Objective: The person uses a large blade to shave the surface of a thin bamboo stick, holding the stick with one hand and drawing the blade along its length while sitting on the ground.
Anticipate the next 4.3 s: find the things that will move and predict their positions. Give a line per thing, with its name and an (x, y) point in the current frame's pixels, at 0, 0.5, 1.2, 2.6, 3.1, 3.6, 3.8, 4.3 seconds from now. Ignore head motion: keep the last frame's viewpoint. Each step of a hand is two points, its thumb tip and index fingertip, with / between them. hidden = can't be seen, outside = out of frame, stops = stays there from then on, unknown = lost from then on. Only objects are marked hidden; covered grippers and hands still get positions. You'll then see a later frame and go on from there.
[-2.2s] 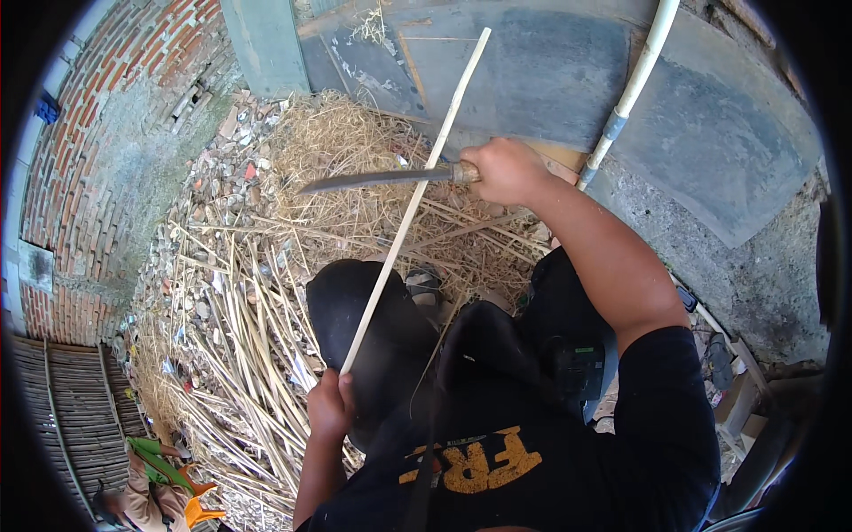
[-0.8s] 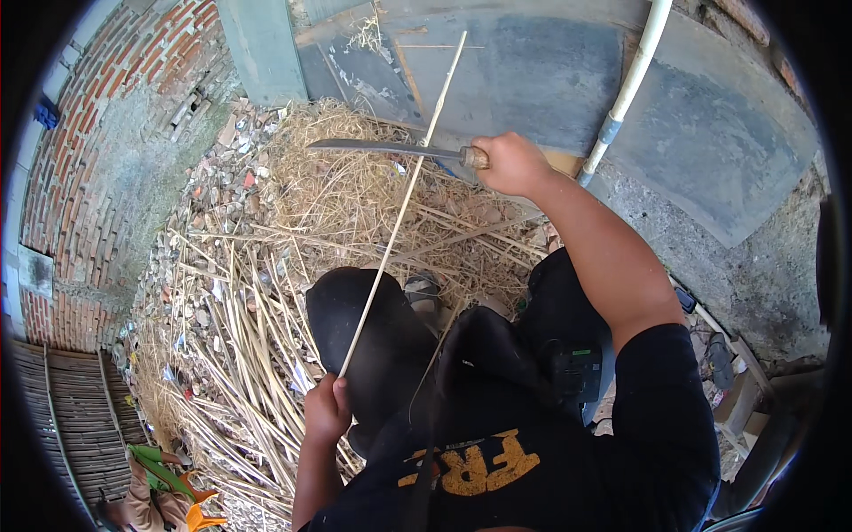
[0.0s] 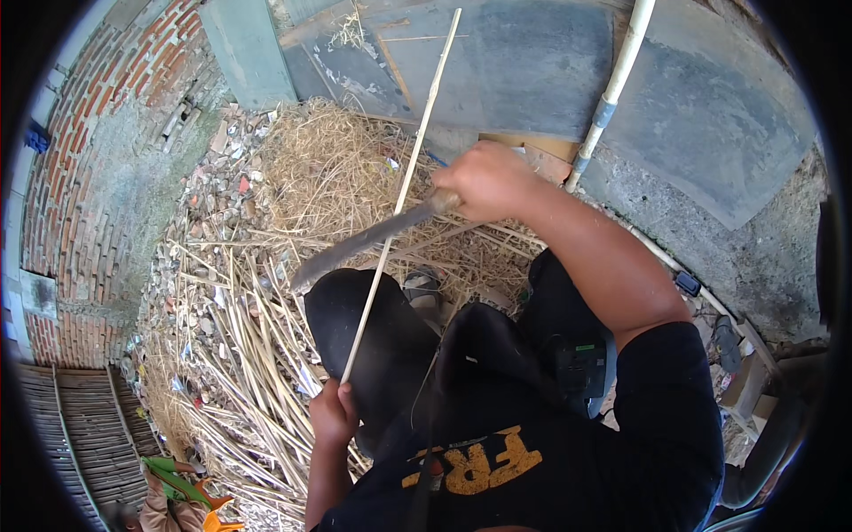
machete with wooden handle: (379, 231) (397, 162) (374, 208) (380, 250) (378, 221) (411, 84) (396, 86) (370, 205)
thin pale bamboo stick: (402, 196) (399, 202) (396, 189) (404, 192) (401, 187) (322, 172) (337, 179) (380, 191)
left hand: (346, 383)/(343, 396) (348, 381)/(343, 393) (343, 382)/(341, 393) (343, 382)/(341, 395) (343, 379)/(343, 392) (325, 383)/(321, 391) (324, 387)/(327, 391) (348, 384)/(347, 396)
right hand: (468, 189)/(457, 182) (484, 177)/(473, 170) (466, 179)/(457, 173) (456, 190)/(450, 184) (467, 176)/(453, 167) (497, 130)/(493, 112) (482, 137)/(477, 118) (463, 195)/(447, 185)

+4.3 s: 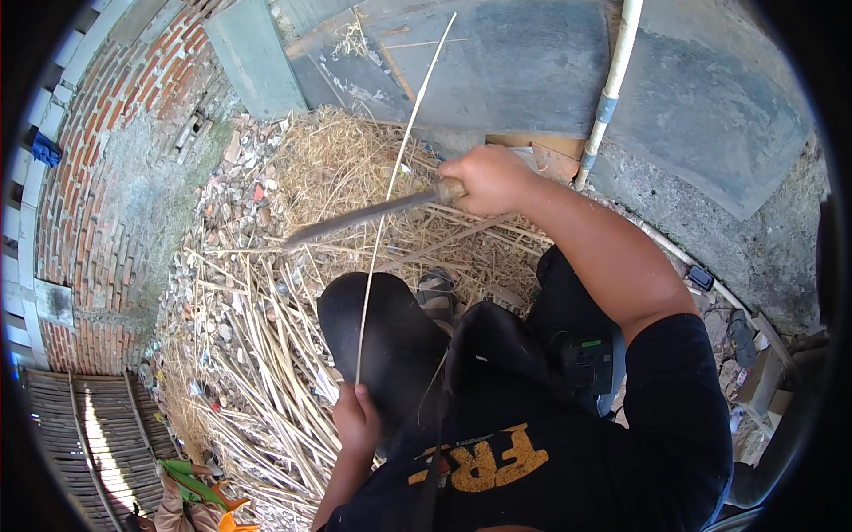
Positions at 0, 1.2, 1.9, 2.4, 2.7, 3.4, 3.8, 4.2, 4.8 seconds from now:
machete with wooden handle: (377, 210) (372, 226) (371, 239) (364, 251) (368, 260) (376, 200) (378, 185) (382, 158) (386, 181)
thin pale bamboo stick: (387, 197) (404, 202) (407, 205) (389, 192) (389, 193) (389, 198) (393, 207) stops
right hand: (467, 197)/(452, 188) (454, 208)/(448, 200) (460, 209)/(450, 201) (448, 221)/(440, 214) (452, 226)/(442, 217) (466, 195)/(453, 185) (466, 193)/(456, 181) (464, 183)/(454, 170) (466, 198)/(465, 173)

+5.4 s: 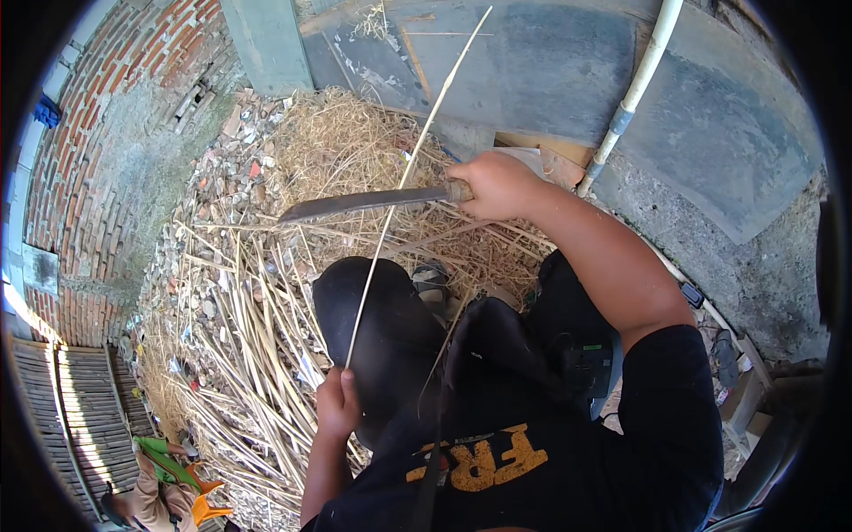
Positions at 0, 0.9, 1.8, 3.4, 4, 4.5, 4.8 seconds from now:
machete with wooden handle: (377, 198) (388, 176) (390, 182) (391, 187) (398, 160) (377, 226) (379, 203)
thin pale bamboo stick: (402, 182) (400, 186) (405, 201) (403, 202) (401, 199) (405, 198) (397, 193)
left hand: (347, 370)/(348, 386) (347, 368)/(347, 383) (355, 383)/(355, 397) (350, 393)/(352, 408) (352, 394)/(353, 408) (344, 393)/(351, 409) (344, 387)/(351, 406)
right hand: (467, 208)/(458, 191) (470, 192)/(462, 180) (476, 193)/(464, 186) (481, 191)/(473, 179) (489, 179)/(480, 167) (471, 210)/(460, 199) (469, 206)/(461, 193)

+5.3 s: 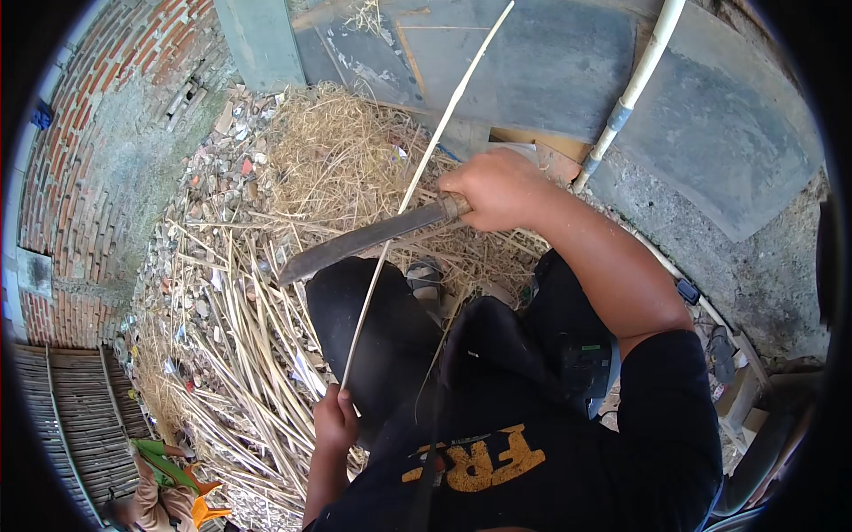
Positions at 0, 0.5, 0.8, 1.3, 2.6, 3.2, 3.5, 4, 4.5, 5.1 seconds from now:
machete with wooden handle: (377, 233) (398, 149) (387, 216) (391, 176) (402, 176) (398, 203) (420, 162) (427, 186) (428, 203) (413, 195)
thin pale bamboo stick: (410, 192) (410, 195) (415, 193) (414, 198) (410, 204) (426, 212) (434, 216) (432, 215) (430, 217) (430, 208)
left hand: (345, 389)/(344, 401) (348, 385)/(345, 397) (345, 387)/(342, 398) (349, 385)/(346, 397) (338, 385)/(339, 390) (346, 375)/(335, 389) (344, 369)/(330, 383) (341, 366)/(329, 379) stops
right hand: (471, 206)/(461, 192) (480, 174)/(469, 160) (484, 195)/(477, 187) (482, 188)/(478, 178) (488, 191)/(479, 180) (487, 206)/(476, 190) (499, 184)/(492, 172) (495, 208)/(498, 193) (495, 217)/(493, 199) (498, 210)/(488, 197)

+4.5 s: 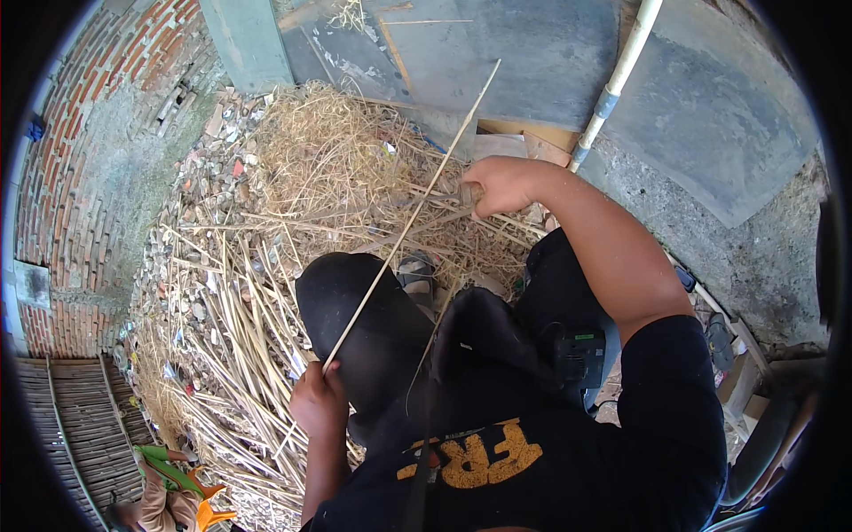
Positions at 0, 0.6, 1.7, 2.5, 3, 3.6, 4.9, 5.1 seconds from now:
machete with wooden handle: (415, 197) (399, 189) (382, 186) (397, 123) (398, 145) (380, 170) (378, 198) (383, 177)
thin pale bamboo stick: (418, 210) (418, 201) (402, 218) (406, 197) (397, 189) (402, 184) (373, 188) (347, 193)
left hand: (334, 362)/(323, 376) (336, 360)/(326, 371) (336, 390)/(344, 412) (326, 388)/(340, 405) (339, 391)/(342, 401) (340, 387)/(341, 400) (328, 384)/(327, 395) (322, 383)/(328, 383)
right hand: (483, 208)/(480, 190) (485, 201)/(475, 188) (469, 183)/(465, 174) (487, 148)/(482, 130) (489, 166)/(479, 148) (478, 170)/(470, 162) (475, 181)/(465, 168) (486, 168)/(477, 151)

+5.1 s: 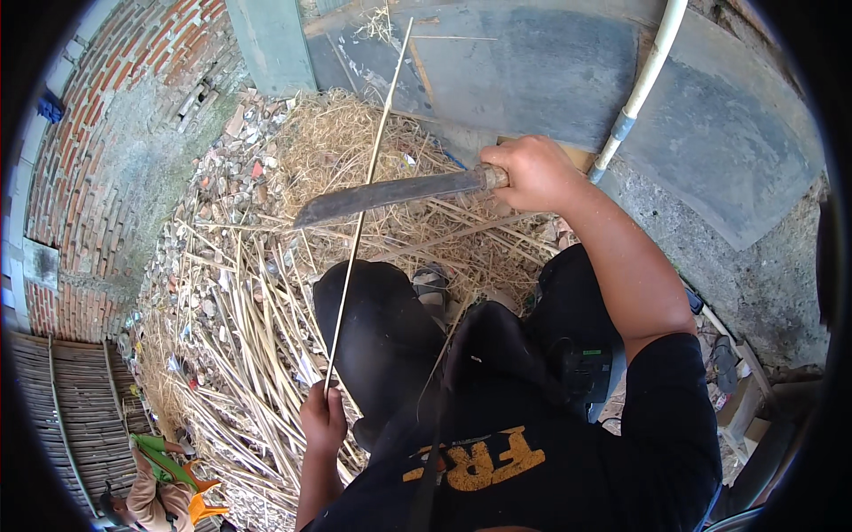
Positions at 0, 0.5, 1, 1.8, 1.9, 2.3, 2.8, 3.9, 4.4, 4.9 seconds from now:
machete with wooden handle: (402, 190) (406, 201) (443, 167) (476, 191) (487, 193) (481, 197) (479, 185) (459, 138) (433, 105) (395, 201)
thin pale bamboo stick: (365, 203) (269, 216) (302, 346) hidden hidden hidden hidden hidden hidden hidden
flat tan bamboo stick: (459, 235) (459, 235) (459, 235) (459, 235) (459, 235) (448, 257) (417, 253) (160, 303) (324, 172) (392, 188)
left hand: (331, 389)/(336, 388) (292, 394)/(300, 399) (333, 441)/(325, 444) (357, 301)/(349, 295) (364, 288)/(352, 279) (370, 280)/(361, 272) (328, 278)/(323, 276) (179, 431)/(186, 437) (316, 394)/(328, 401) (343, 393)/(349, 406)
right hand: (502, 186)/(494, 169) (503, 191)/(494, 176) (510, 183)/(511, 166) (529, 204)/(535, 189) (535, 207)/(541, 191) (531, 211)/(534, 193) (528, 202)/(530, 185) (513, 174)/(515, 155) (493, 158)/(501, 141) (479, 207)/(476, 186)

